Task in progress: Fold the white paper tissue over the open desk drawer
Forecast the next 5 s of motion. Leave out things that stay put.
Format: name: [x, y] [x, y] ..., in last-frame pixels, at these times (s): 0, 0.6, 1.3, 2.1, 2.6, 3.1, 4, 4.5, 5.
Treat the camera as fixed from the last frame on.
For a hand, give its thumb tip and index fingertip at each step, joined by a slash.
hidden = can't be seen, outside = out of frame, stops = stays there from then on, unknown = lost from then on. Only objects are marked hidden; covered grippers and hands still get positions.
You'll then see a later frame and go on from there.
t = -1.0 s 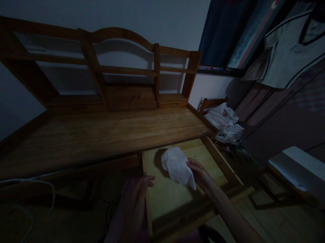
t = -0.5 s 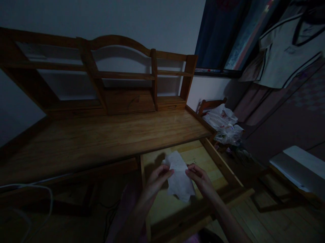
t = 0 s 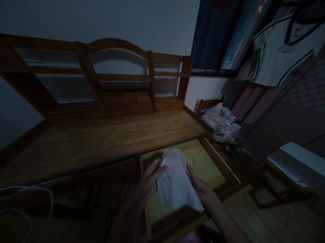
white paper tissue: [177, 181] [177, 172] [186, 171] [193, 187] [180, 188] [184, 186] [182, 192] [182, 188] [180, 188]
left hand: [166, 166]/[164, 165] [159, 166]/[157, 158] [160, 166]/[159, 166] [186, 193]/[186, 196] [176, 176]/[178, 176] [170, 181]/[174, 185] [171, 174]/[175, 165] [170, 172]/[175, 170] [175, 172]/[176, 171]
right hand: [187, 167]/[177, 173] [200, 173]/[199, 161] [206, 171]/[206, 173] [198, 167]/[193, 165] [192, 173]/[184, 177] [195, 177]/[194, 181] [194, 175]/[187, 176] [195, 174]/[188, 172] [195, 182]/[188, 179]

